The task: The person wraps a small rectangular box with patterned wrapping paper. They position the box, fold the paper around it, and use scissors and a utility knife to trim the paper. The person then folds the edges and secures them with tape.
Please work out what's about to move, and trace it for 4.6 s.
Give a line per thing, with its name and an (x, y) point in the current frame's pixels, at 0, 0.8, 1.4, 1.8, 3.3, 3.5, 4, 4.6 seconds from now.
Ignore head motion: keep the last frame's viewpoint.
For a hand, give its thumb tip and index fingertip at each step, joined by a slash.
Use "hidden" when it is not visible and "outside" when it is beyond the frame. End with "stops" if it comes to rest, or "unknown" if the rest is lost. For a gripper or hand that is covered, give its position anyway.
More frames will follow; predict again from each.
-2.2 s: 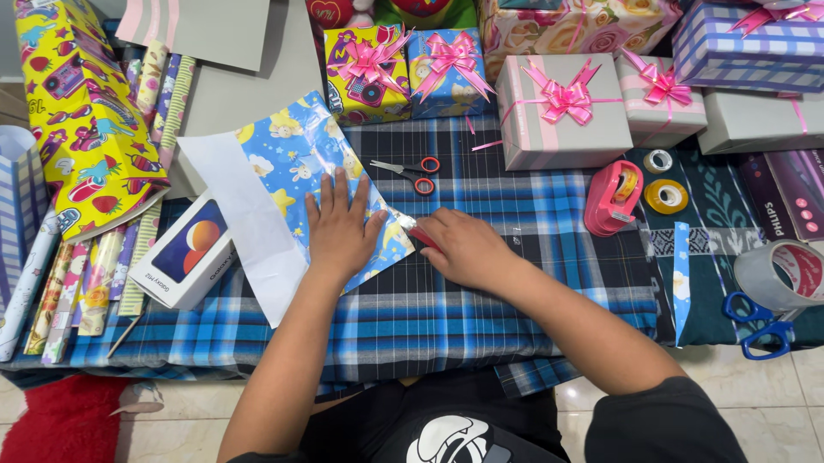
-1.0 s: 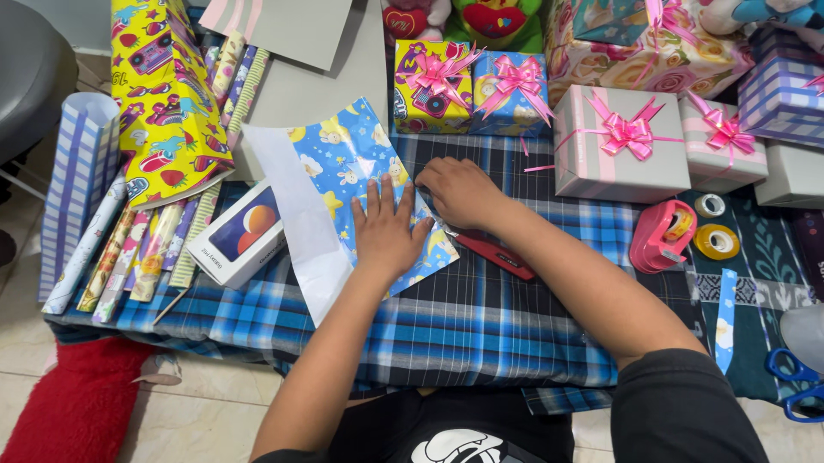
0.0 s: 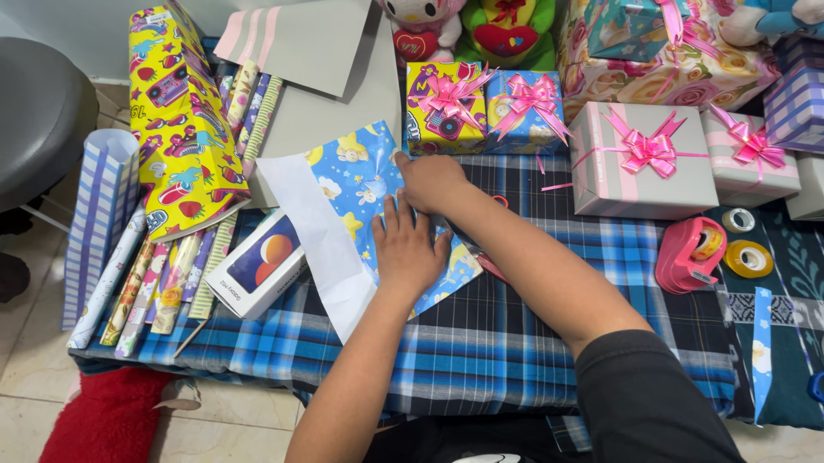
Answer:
red utility knife: (492, 268) (492, 268) (492, 268) (492, 268) (514, 267) (508, 264) (504, 258) (511, 246)
right hand: (404, 195)/(403, 157) (394, 181)/(398, 152) (380, 157)/(390, 135) (449, 180)/(439, 147) (496, 277)/(497, 252) stops

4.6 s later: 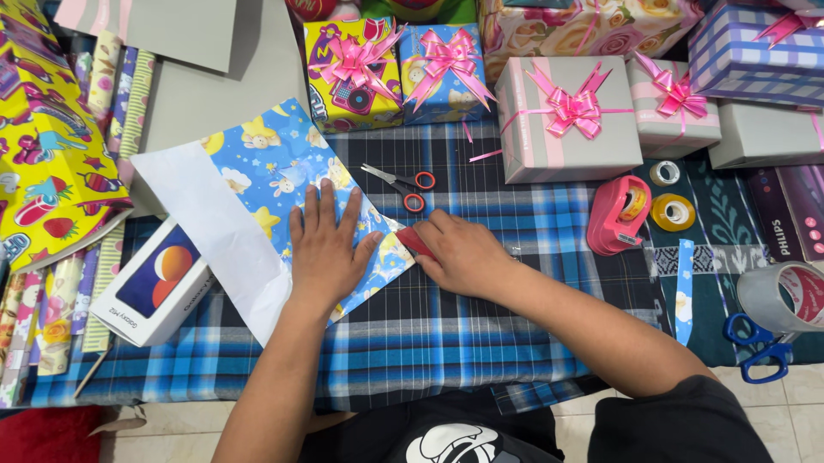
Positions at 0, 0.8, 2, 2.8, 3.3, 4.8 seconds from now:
red utility knife: (418, 244) (422, 227) (364, 241) (364, 242) (367, 235) (371, 229)
right hand: (421, 263)/(420, 232) (417, 259)/(414, 227) (412, 256)/(409, 228) (414, 253)/(413, 219) stops

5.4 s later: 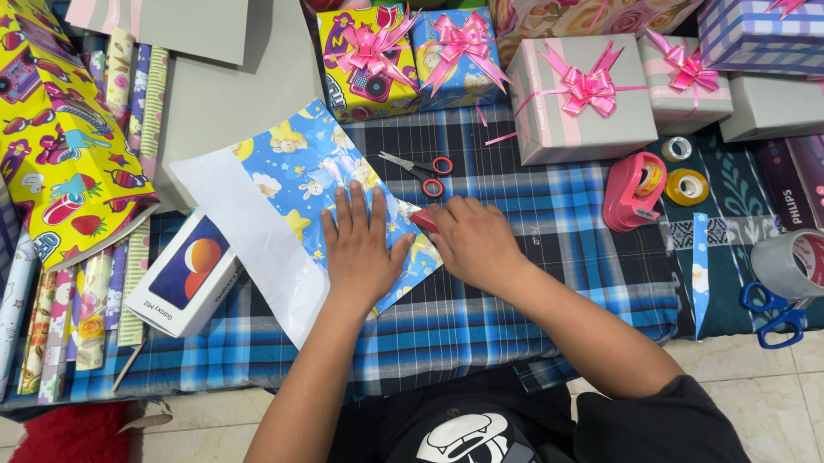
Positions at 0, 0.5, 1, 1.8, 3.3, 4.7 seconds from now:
blue patterned wrapping paper sheet with white back: (303, 216) (302, 219) (302, 221) (323, 244) (325, 247) (326, 250)
red utility knife: (426, 223) (419, 215) (410, 206) (418, 220) (409, 209) (387, 176)
left hand: (411, 236)/(375, 190) (411, 237)/(375, 191) (412, 239)/(375, 191) (397, 254)/(380, 204) (394, 226)/(368, 185) (394, 227)/(369, 184)
right hand: (434, 241)/(434, 208) (425, 234)/(426, 203) (419, 227)/(417, 194) (426, 241)/(423, 209) (416, 231)/(417, 199) (392, 195)/(393, 165)

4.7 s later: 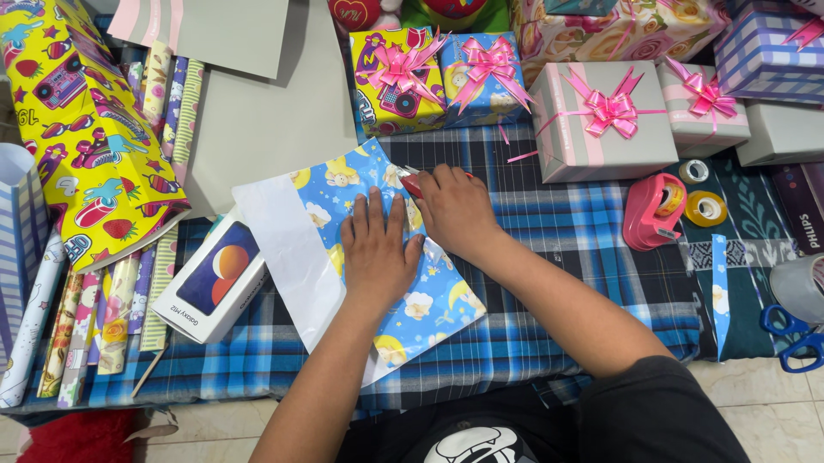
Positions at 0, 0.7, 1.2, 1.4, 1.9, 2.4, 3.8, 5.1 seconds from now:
blue patterned wrapping paper sheet with white back: (352, 260) (354, 261) (355, 262) (359, 266) (363, 282) (365, 283) (352, 276) (379, 318)
red utility knife: (415, 188) (426, 202) (429, 197) (431, 197) (436, 208) (433, 201) (507, 188) (505, 197)
left hand: (419, 239)/(396, 196) (415, 235)/(398, 190) (415, 198)/(394, 154) (417, 203)/(396, 161) (425, 219)/(402, 173) (424, 221)/(403, 174) (369, 206)/(340, 160) (284, 265)/(269, 267)
right hand: (419, 207)/(421, 177) (431, 222)/(432, 192) (433, 218)/(436, 188) (435, 219)/(438, 189) (442, 229)/(444, 196) (439, 222)/(442, 190) (459, 202)/(471, 187) (385, 263)/(382, 236)

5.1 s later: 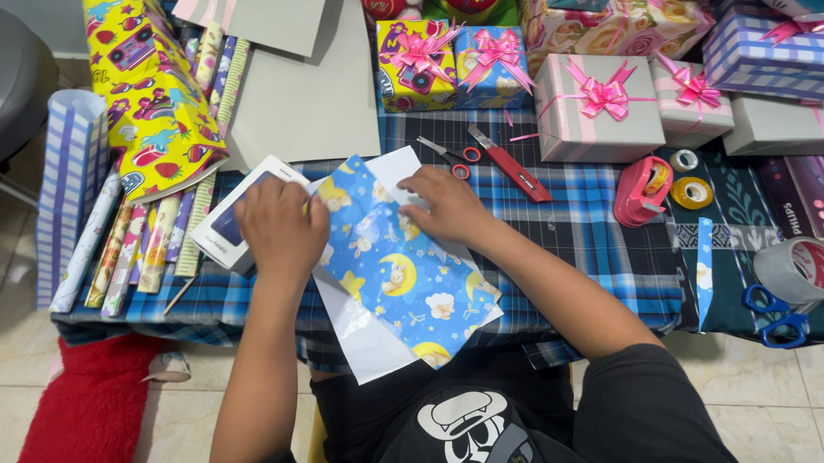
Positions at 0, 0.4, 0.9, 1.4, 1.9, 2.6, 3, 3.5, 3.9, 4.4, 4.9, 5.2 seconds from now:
blue patterned wrapping paper sheet with white back: (393, 268) (380, 236) (392, 264) stops
blue patterned wrapping paper offcut: (402, 264) (365, 283) (352, 324) (333, 386) (335, 392) (358, 372) (364, 361) (343, 354) (351, 369) (340, 399) (340, 408) (345, 418)
left hand: (316, 202)/(304, 203) (263, 261)/(255, 264) (245, 340)/(242, 341) (237, 410)/(235, 410) (242, 408)/(240, 409) (275, 367)/(268, 355) (272, 330)/(277, 333) (269, 330)/(246, 330) (266, 368)/(227, 364) (254, 412)/(218, 401) (265, 416)/(268, 390) (276, 416)/(292, 392)
right hand: (402, 213)/(401, 188) (373, 280)/(359, 249) (363, 346)/(348, 316) (372, 404)/(347, 382) (394, 410)/(389, 382) (396, 385)/(389, 357) (384, 370)/(375, 351) (369, 367)/(357, 335) (366, 382)/(363, 346) (368, 401)/(366, 369) (370, 401)/(360, 375) (365, 411)/(349, 385)

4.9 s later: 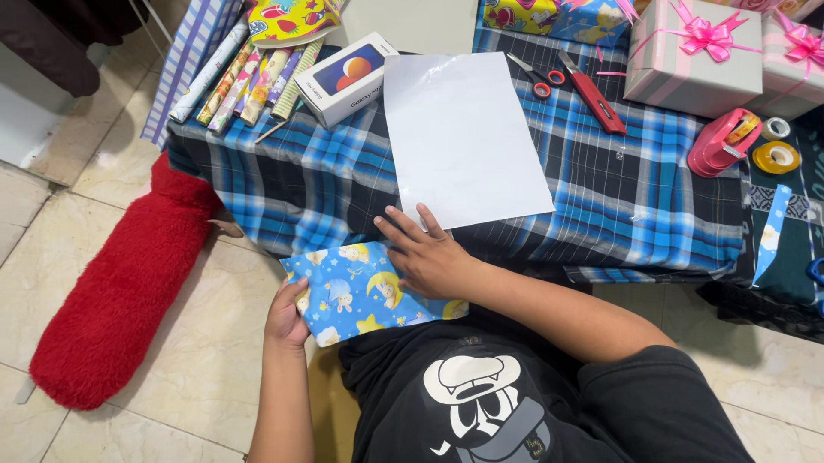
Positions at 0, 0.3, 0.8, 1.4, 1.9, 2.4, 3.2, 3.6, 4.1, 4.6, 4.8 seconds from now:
blue patterned wrapping paper offcut: (371, 291) (372, 301) (375, 290) (387, 286) (386, 285) (389, 302) (376, 307) (379, 301) (375, 308) (306, 243) (317, 237)
left hand: (304, 281)/(311, 264) (312, 288)/(329, 275) (296, 277)/(322, 267) (344, 274)/(344, 262) (332, 255)/(342, 252) (333, 234)/(331, 231) (322, 249)/(332, 247) (312, 262)/(327, 260) (317, 269)/(314, 257) (212, 221)/(208, 228) (225, 193)/(229, 201)
right hand: (401, 285)/(399, 259) (396, 290)/(388, 262) (400, 280)/(385, 239) (396, 273)/(390, 241) (393, 265)/(396, 248) (404, 260)/(401, 266) (409, 271)/(404, 269) (398, 259)/(405, 262) (393, 260)/(407, 251) (386, 242)/(397, 227) (389, 230)/(398, 216)

